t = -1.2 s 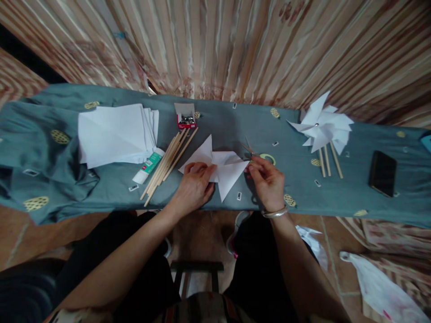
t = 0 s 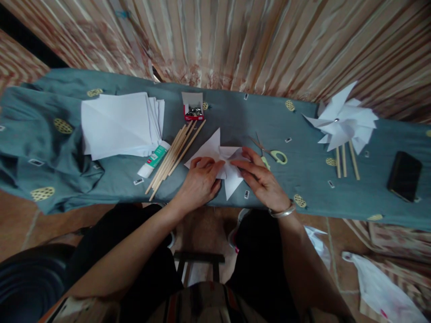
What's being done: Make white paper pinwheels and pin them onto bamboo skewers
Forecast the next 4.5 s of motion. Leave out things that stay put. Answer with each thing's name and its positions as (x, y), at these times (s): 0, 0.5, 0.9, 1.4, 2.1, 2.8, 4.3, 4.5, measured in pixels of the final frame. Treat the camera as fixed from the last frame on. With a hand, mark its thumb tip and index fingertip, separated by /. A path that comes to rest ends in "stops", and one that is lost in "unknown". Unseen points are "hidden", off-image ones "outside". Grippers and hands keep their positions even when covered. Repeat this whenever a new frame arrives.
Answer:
left hand: (219, 180)/(224, 164) (220, 181)/(225, 165) (221, 181)/(228, 168) (221, 181)/(229, 170) stops
right hand: (242, 173)/(230, 164) (246, 170)/(239, 157) (236, 174)/(229, 158) (230, 175)/(224, 161) (233, 166)/(230, 164) (232, 161)/(229, 161) stops

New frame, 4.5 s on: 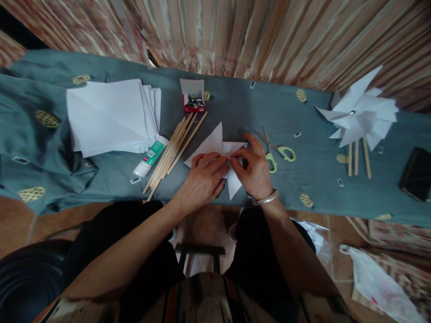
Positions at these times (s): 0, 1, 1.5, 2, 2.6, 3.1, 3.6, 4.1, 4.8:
left hand: (224, 180)/(230, 170) (224, 180)/(231, 168) (223, 181)/(230, 167) (220, 178)/(226, 157) (206, 158)/(212, 144) (191, 153)/(197, 146) (193, 148)/(192, 135) (194, 153)/(195, 143) (197, 142)/(203, 136)
right hand: (234, 158)/(231, 159) (235, 168)/(223, 161) (234, 171)/(223, 162) (228, 172)/(224, 164) (230, 170)/(224, 166) stops

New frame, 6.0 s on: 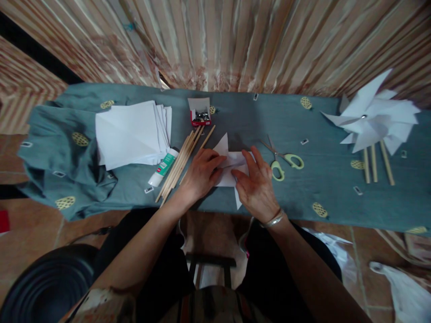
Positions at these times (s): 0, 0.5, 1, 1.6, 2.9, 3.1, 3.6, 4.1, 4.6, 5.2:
left hand: (221, 168)/(227, 160) (225, 167)/(226, 156) (219, 170)/(226, 166) (222, 172)/(227, 171) (223, 174)/(228, 171) (223, 174)/(228, 172) (223, 174)/(228, 172) (222, 173)/(229, 172) (214, 170)/(223, 151) (209, 169)/(217, 145)

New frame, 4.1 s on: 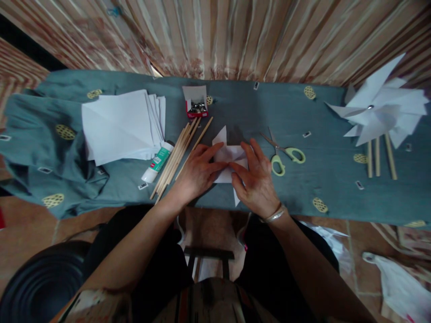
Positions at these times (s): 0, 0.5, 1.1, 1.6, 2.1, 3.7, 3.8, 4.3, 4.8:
left hand: (220, 169)/(227, 167) (211, 165)/(221, 145) (206, 164)/(215, 138) (214, 166)/(214, 134) (219, 167)/(217, 132) (232, 163)/(228, 142) (232, 165)/(227, 145) unknown
right hand: (235, 173)/(228, 166) (237, 172)/(228, 167) (235, 170)/(226, 168) (234, 168)/(225, 165) (234, 171)/(226, 166) (242, 183)/(231, 166) (242, 185)/(232, 168) (264, 182)/(270, 154) (240, 174)/(243, 161)

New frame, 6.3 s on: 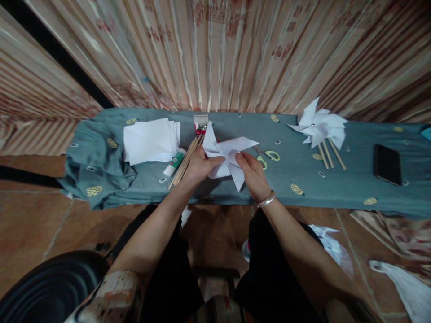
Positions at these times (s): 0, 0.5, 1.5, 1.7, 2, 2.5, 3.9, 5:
left hand: (226, 159)/(221, 150) (224, 156)/(218, 141) (224, 159)/(219, 136) (224, 160)/(218, 137) (223, 160)/(218, 137) (224, 159)/(219, 141) (226, 158)/(219, 152) (225, 161)/(222, 147)
right hand: (236, 153)/(231, 157) (242, 155)/(242, 155) (231, 158)/(229, 158) (230, 158)/(228, 159) (230, 160)/(226, 161) (230, 160)/(228, 160) (233, 160)/(230, 162) (227, 162)/(229, 161)

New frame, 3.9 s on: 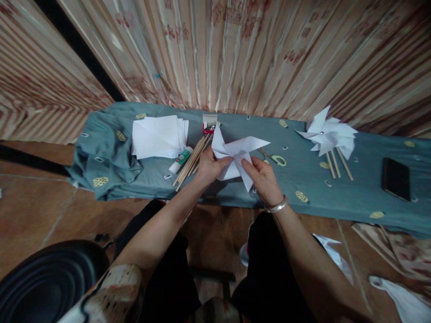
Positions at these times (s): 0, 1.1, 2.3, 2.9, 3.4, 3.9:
white paper pinwheel: (234, 157) (234, 161) (193, 134) (169, 134) stops
left hand: (234, 159)/(226, 152) (231, 162)/(230, 147) (194, 133)/(189, 130) (167, 132)/(164, 128) (163, 133)/(163, 134) (165, 134)/(164, 135)
right hand: (241, 161)/(237, 163) (234, 163)/(236, 162) (257, 148)/(257, 151) (220, 142)/(216, 139) (212, 129)/(212, 127) (212, 130)/(211, 130)

